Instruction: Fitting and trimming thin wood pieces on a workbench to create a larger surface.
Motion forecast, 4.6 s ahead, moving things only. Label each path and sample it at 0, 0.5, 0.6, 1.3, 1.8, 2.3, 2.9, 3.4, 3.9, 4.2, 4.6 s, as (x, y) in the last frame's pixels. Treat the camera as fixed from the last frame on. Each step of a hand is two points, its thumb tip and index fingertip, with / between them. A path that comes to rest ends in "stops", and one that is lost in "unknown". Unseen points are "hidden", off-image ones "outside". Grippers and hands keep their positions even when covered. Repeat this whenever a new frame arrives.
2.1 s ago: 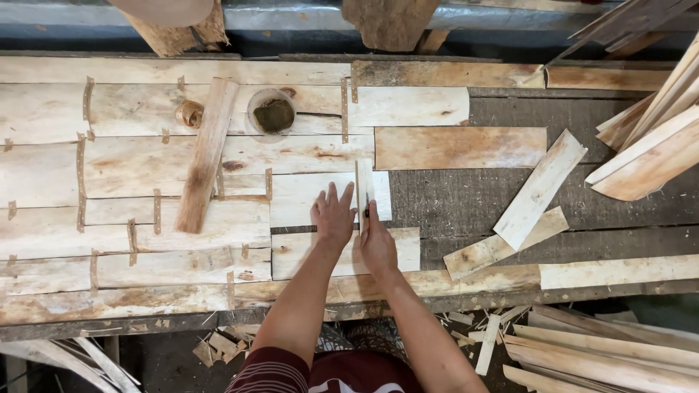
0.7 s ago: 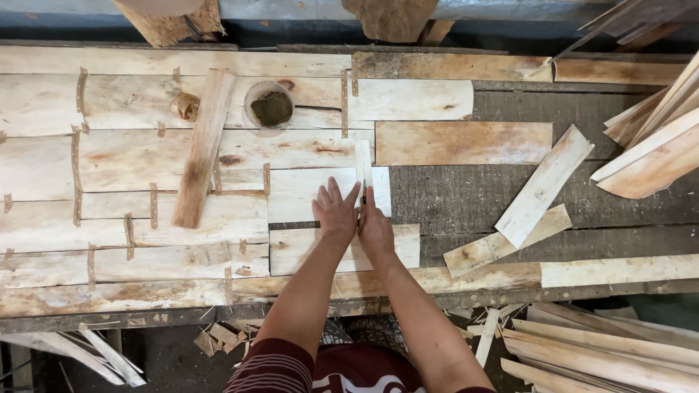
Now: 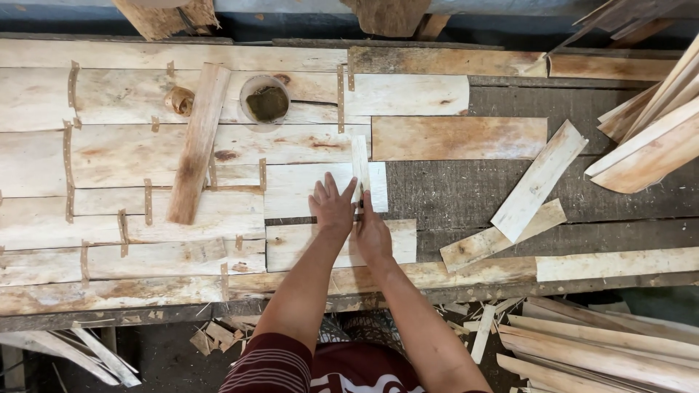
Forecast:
red utility knife: (362, 202) (362, 212) (362, 218) (365, 232) (370, 189) (365, 159) (363, 157) (360, 154) (362, 166) (362, 171) (361, 180)
right hand: (357, 216)/(371, 191) (360, 229)/(372, 200) (361, 230)/(372, 205) (364, 244)/(374, 221) (367, 192)/(378, 170) (363, 164)/(372, 142) (363, 166)/(370, 141) (360, 165)/(369, 139) (359, 176)/(370, 152) (358, 178)/(370, 158) (358, 185)/(370, 166)

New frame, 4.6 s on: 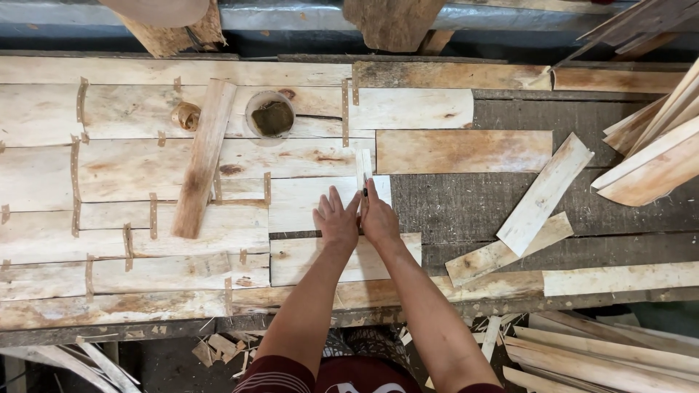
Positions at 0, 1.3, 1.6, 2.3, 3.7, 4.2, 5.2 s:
red utility knife: (365, 193) (366, 209) (366, 213) (368, 220) (370, 238) (372, 251) (370, 207)
right hand: (362, 199)/(374, 179) (363, 225)/(374, 197) (364, 228)/(375, 199) (366, 235)/(374, 206) (369, 251)/(378, 226) (372, 258)/(379, 238) (367, 214)/(376, 193)

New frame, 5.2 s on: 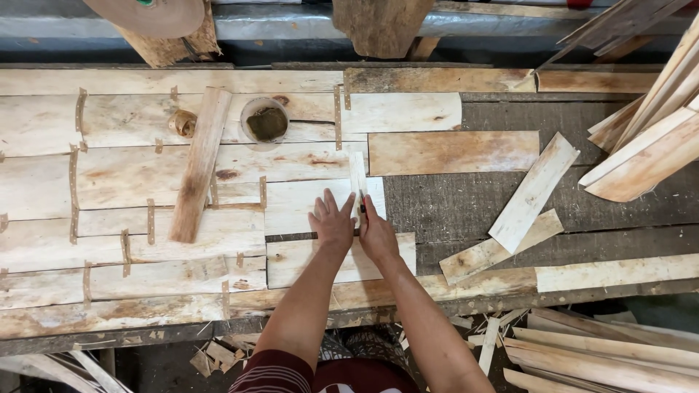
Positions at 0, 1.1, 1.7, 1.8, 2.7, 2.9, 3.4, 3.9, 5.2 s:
red utility knife: (364, 209) (361, 208) (362, 217) (362, 219) (399, 224) (403, 219) stops
thin pale veneer sliver: hidden hidden hidden hidden (355, 188) (355, 188) (355, 188) (355, 188) (312, 235)
left hand: (354, 219)/(352, 192) (353, 220)/(351, 192) (353, 220)/(351, 192) (353, 220)/(350, 192) (354, 220)/(351, 193) (353, 220)/(349, 192) (343, 216)/(338, 198) (337, 231)/(334, 216) (332, 267)/(307, 235)
right hand: (361, 215)/(369, 195) (361, 219)/(370, 193) (359, 229)/(368, 205) (360, 230)/(368, 205) (397, 233)/(398, 231) (403, 229)/(405, 217) (363, 211)/(373, 200) (371, 211)/(375, 199) (339, 243)/(333, 233)

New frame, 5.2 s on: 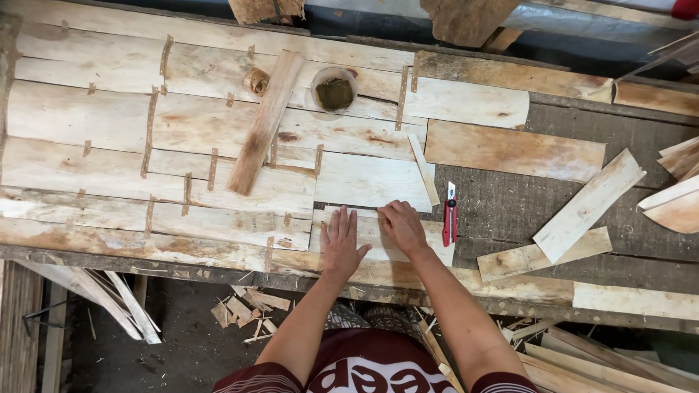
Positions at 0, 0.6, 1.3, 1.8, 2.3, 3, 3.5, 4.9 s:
right hand: (383, 224)/(379, 213) (376, 216)/(374, 209) (385, 219)/(389, 213) (384, 216)/(389, 212) (391, 219)/(392, 212) (387, 216)/(391, 209) (393, 212)/(412, 192) (402, 210)/(420, 189)

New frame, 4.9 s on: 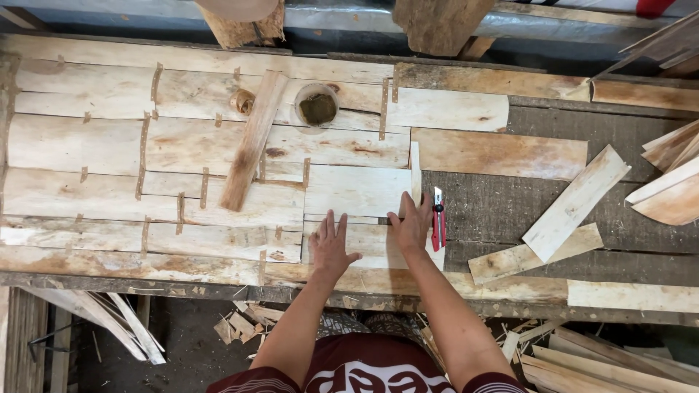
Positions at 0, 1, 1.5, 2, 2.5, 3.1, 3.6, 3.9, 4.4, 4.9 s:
red utility knife: (438, 218) (438, 218) (438, 218) (438, 218) (438, 218) (438, 218) (438, 218) (438, 218) (546, 227) (498, 207)
left hand: (362, 258)/(343, 214) (366, 253)/(343, 214) (364, 253)/(343, 214) (364, 252)/(346, 214) (362, 252)/(349, 215) (358, 254)/(346, 217) (355, 249)/(347, 218) (350, 238)/(345, 222) (347, 232)/(339, 216) (346, 233)/(340, 216)
right hand: (389, 215)/(406, 193) (389, 212)/(404, 192) (376, 220)/(406, 191) (372, 224)/(405, 190) (406, 214)/(417, 187) (420, 220)/(428, 208) (400, 209)/(422, 199) (445, 209)/(455, 201) (471, 227)/(484, 216) (431, 207)/(442, 206)

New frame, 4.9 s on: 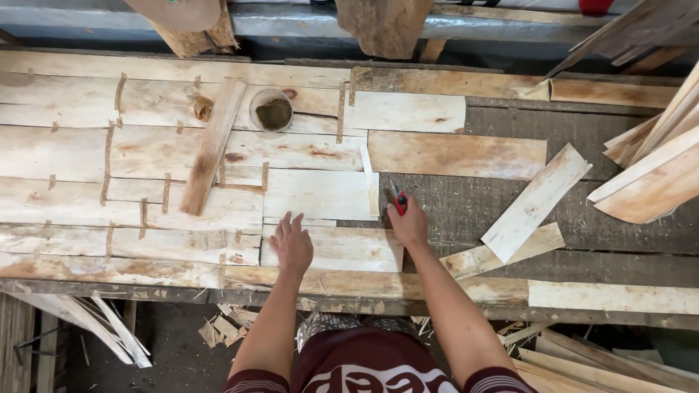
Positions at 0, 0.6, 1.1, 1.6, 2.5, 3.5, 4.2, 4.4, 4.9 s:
red utility knife: (399, 201) (359, 193) (400, 229) (465, 243) (532, 210) (540, 202) (538, 202) (529, 204) (526, 210)
narrow pale veneer strip: (370, 180) (366, 179) (406, 202) (428, 218) (435, 215) (436, 208) stops
left hand: (306, 232)/(300, 215) (304, 231)/(299, 214) (305, 226)/(299, 213) (397, 234)/(397, 221) (424, 221)/(429, 199) (428, 226)/(434, 204) stops
right hand: (389, 205)/(402, 204) (368, 204)/(383, 199) (408, 226)/(410, 233) (429, 241)/(435, 241) (447, 221)/(453, 212) (454, 215)/(459, 212) (451, 226)/(454, 203) (449, 228)/(451, 205) (448, 237)/(451, 213)

